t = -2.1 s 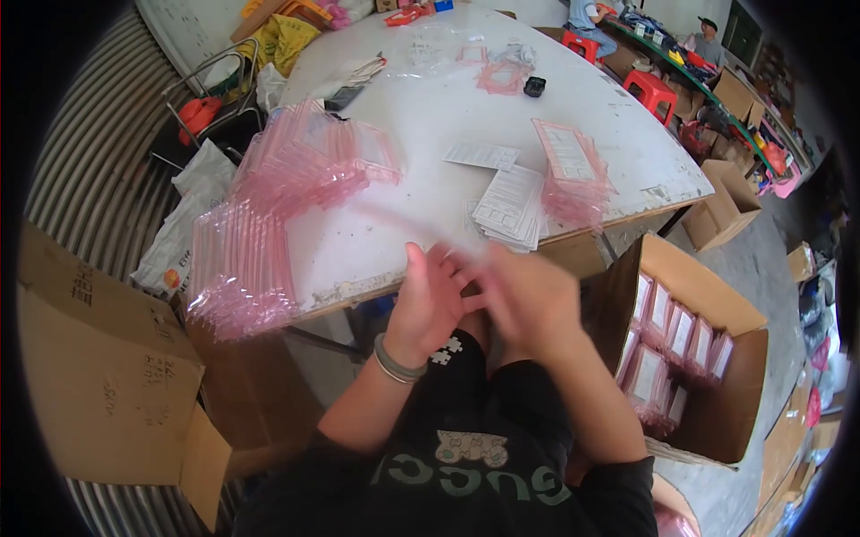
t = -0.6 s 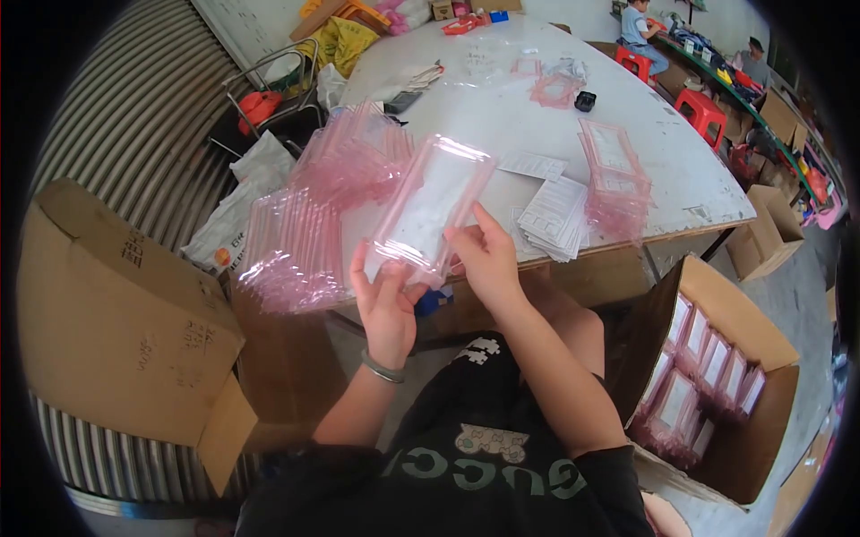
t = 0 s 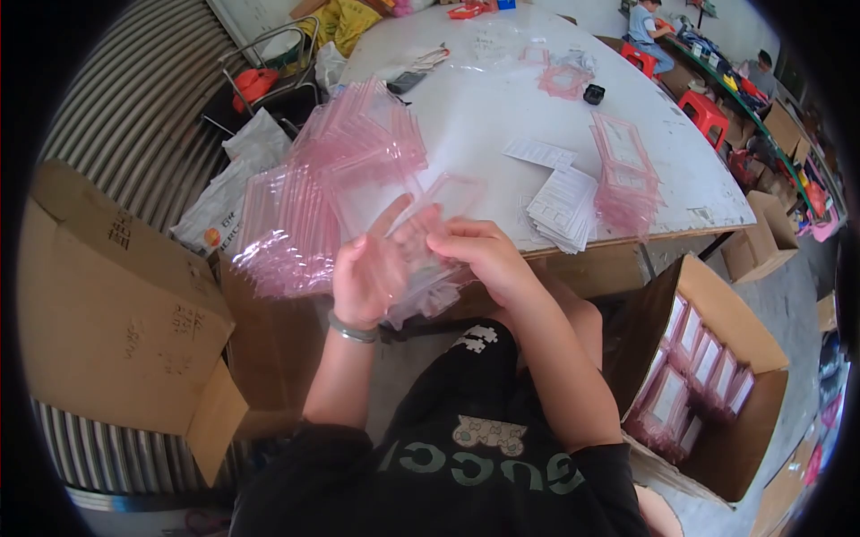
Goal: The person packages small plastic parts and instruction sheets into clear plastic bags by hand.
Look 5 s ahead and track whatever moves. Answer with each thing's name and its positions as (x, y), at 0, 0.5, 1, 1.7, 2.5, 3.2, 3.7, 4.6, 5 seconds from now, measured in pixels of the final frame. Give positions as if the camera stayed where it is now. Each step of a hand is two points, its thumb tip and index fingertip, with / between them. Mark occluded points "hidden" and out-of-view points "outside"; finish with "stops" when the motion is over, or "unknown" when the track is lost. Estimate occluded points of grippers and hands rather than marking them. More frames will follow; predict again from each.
clear pink-edged plastic pouch: (383, 215) (403, 232) (406, 238) (418, 252) (391, 246) (376, 251) (380, 258) (396, 258) (401, 254)
clear pink-edged plastic pouch: (437, 239) (445, 205) stops
white printed instruction sheet: (562, 201) (562, 201) (562, 201) (562, 201) (547, 216) (458, 306) (413, 296) (399, 258) (404, 256)
left hand: (358, 232)/(414, 197) (345, 219)/(417, 211) (349, 230)/(394, 204) (382, 246)/(430, 218) (349, 234)/(410, 216) (328, 238)/(400, 218) (338, 247)/(418, 217) (372, 264)/(443, 226) (369, 268)/(444, 218)
right hand: (429, 239)/(436, 258) (451, 294)/(457, 261) (421, 343)/(436, 267) (427, 369)/(415, 286) (560, 223)/(565, 222) (539, 314)/(533, 291) (475, 330)/(467, 306) (460, 303)/(456, 282) (463, 316)/(463, 292)

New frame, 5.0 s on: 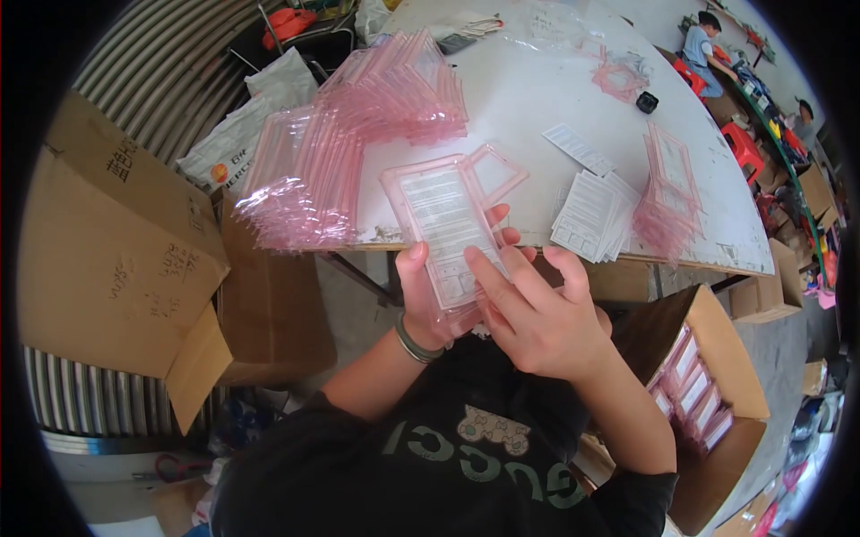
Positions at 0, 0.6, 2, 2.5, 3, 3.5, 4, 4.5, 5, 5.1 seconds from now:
clear pink-edged plastic pouch: (443, 235) (443, 239) (674, 161) stops
clear pink-edged plastic pouch: (485, 176) (485, 176) (464, 199) (467, 226) (443, 226) (449, 215) (434, 214) (413, 203) (425, 198) (436, 204)
white printed instruction sheet: (445, 236) (445, 239) (674, 159) stops
left hand: (397, 241)/(491, 199) (414, 255)/(496, 201) (444, 212)/(474, 174) (424, 212)/(487, 202) (408, 216)/(463, 202) (442, 208)/(469, 184) (403, 204)/(460, 179) (384, 224)/(447, 162) (421, 204)/(462, 167) (431, 191)/(464, 181)
right hand: (495, 314)/(500, 288) (496, 316)/(506, 292) (497, 280)/(499, 242) (511, 292)/(499, 275) (455, 341)/(472, 265) (448, 325)/(459, 247) (436, 329)/(436, 236) (423, 317)/(432, 217) (429, 296)/(436, 210) (436, 294)/(442, 219)

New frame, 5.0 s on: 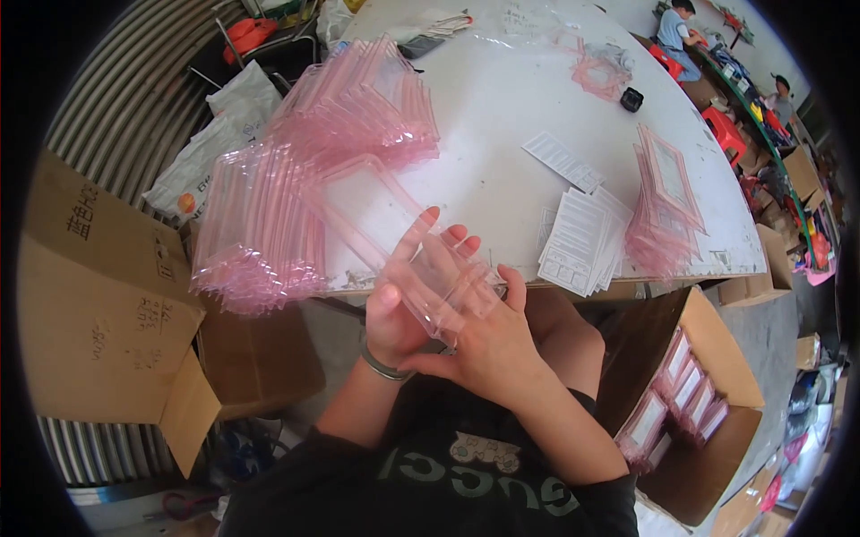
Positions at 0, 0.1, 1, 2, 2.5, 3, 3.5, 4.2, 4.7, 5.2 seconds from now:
clear pink-edged plastic pouch: (396, 244) (409, 247) (412, 237) (403, 248) (396, 257) (407, 262) (427, 270) (446, 284) stops
white printed instruction sheet: (562, 161) (562, 161) (546, 157) (531, 361) (519, 370) (525, 366) (481, 312) (481, 317) (478, 313) (471, 307)
left hand: (390, 280)/(435, 211) (401, 249)/(439, 221) (373, 238)/(435, 219) (384, 305)/(446, 193) (379, 327)/(435, 198) (387, 346)/(449, 201) (400, 310)/(464, 211) (425, 341)/(489, 226) (437, 354)/(489, 231) (435, 348)/(490, 229)
right hand: (410, 366)/(408, 277) (418, 366)/(416, 286) (567, 170)/(584, 152) (580, 360)/(579, 366) (571, 370)/(569, 375) (578, 372)/(577, 374) (543, 380)/(548, 355) (530, 363)/(530, 368) (530, 363)/(530, 366) (519, 371)/(524, 360)

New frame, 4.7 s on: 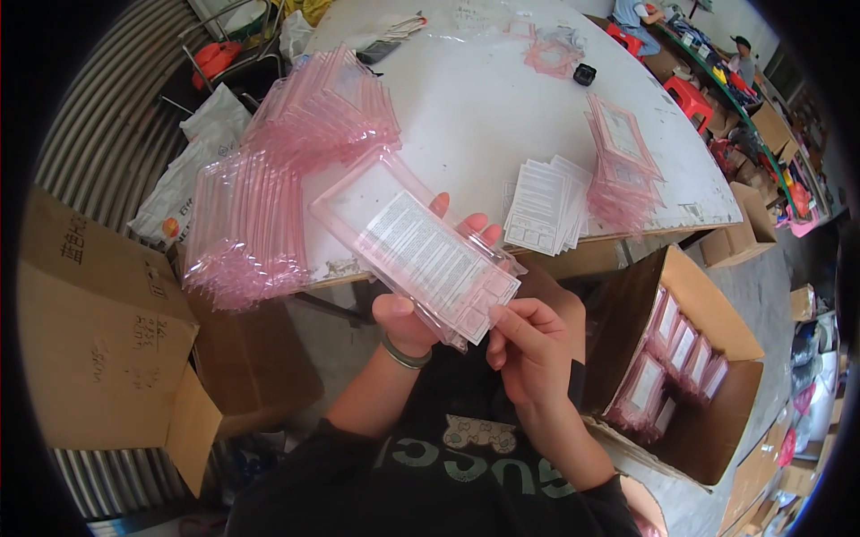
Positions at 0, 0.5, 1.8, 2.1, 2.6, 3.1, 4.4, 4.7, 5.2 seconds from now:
clear pink-edged plastic pouch: (410, 244) (406, 241) (435, 246) (438, 251) (439, 254) (438, 249) (650, 121) (631, 135) (631, 135)
white printed instruction sheet: (441, 266) (431, 262) (433, 246) (434, 249) (435, 253) (436, 247) (650, 119) (631, 134) (631, 134)
left hand: (406, 305)/(444, 196) (403, 299)/(446, 194) (427, 310)/(483, 215) (422, 314)/(486, 217) (425, 318)/(491, 220) (430, 311)/(487, 218) (410, 209)/(415, 190) (370, 133)/(354, 106) (358, 78)/(347, 68)
right hand: (501, 313)/(501, 316) (492, 323)/(495, 312) (483, 315)/(505, 297) (486, 321)/(498, 300) (487, 324)/(495, 300) (482, 314)/(493, 298) (692, 147)/(686, 159) (698, 172)/(690, 198) (629, 242)/(628, 250)

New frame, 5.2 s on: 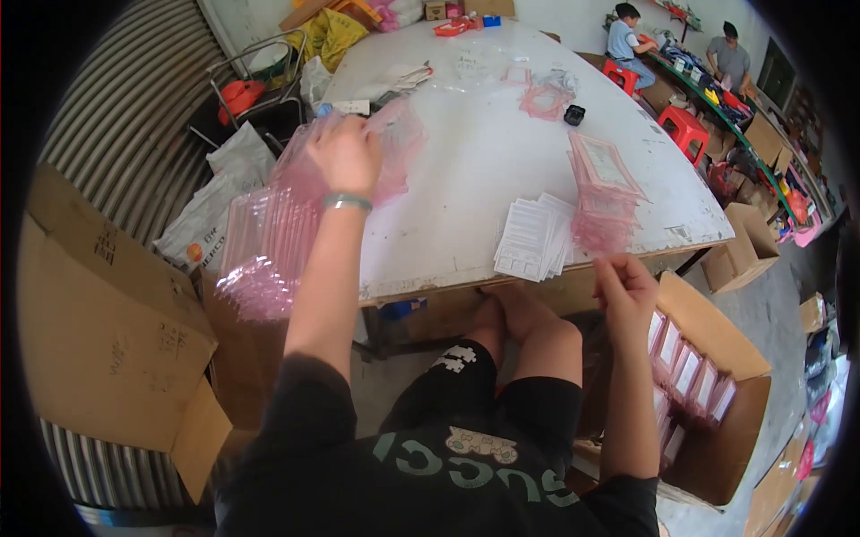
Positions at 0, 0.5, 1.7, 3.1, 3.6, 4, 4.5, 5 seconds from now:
clear pink-edged plastic pouch: (387, 141) (411, 214) (427, 222) (415, 238) (405, 263) stops
left hand: (368, 131)/(360, 121) (383, 218)/(380, 211) (393, 258)/(401, 253) (438, 299)/(444, 245) (378, 287)/(433, 217) (383, 261)/(424, 230) (368, 261)/(427, 234) (370, 274)/(436, 226)
right hand: (598, 259)/(598, 266) (496, 283)/(499, 290) (449, 303)/(455, 265) (480, 288)/(464, 293) (435, 361)/(434, 306) (448, 305)/(464, 272) (439, 336)/(453, 288) (427, 360)/(438, 281)

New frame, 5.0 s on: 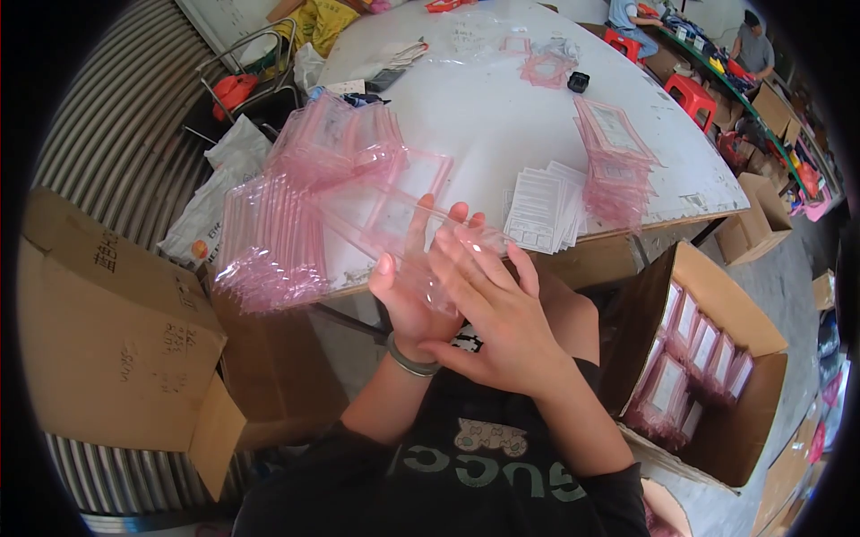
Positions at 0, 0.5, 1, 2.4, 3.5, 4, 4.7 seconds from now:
clear pink-edged plastic pouch: (410, 242) (417, 243) (402, 238) (393, 225) (398, 235) (393, 232) (417, 242)
white printed instruction sheet: (531, 208) (531, 208) (531, 208) (531, 208) (454, 278) (459, 295) (425, 252)
left hand: (366, 255)/(437, 199) (379, 281)/(461, 197) (384, 290)/(452, 197) (341, 216)/(420, 204) (339, 225)/(419, 208) (330, 224)/(439, 210) (372, 243)/(472, 221)
right hand: (434, 344)/(441, 258) (431, 342)/(450, 262) (428, 356)/(427, 286) (524, 251)/(531, 223) (535, 299)/(533, 272) (547, 336)/(550, 304) (487, 301)/(489, 285)

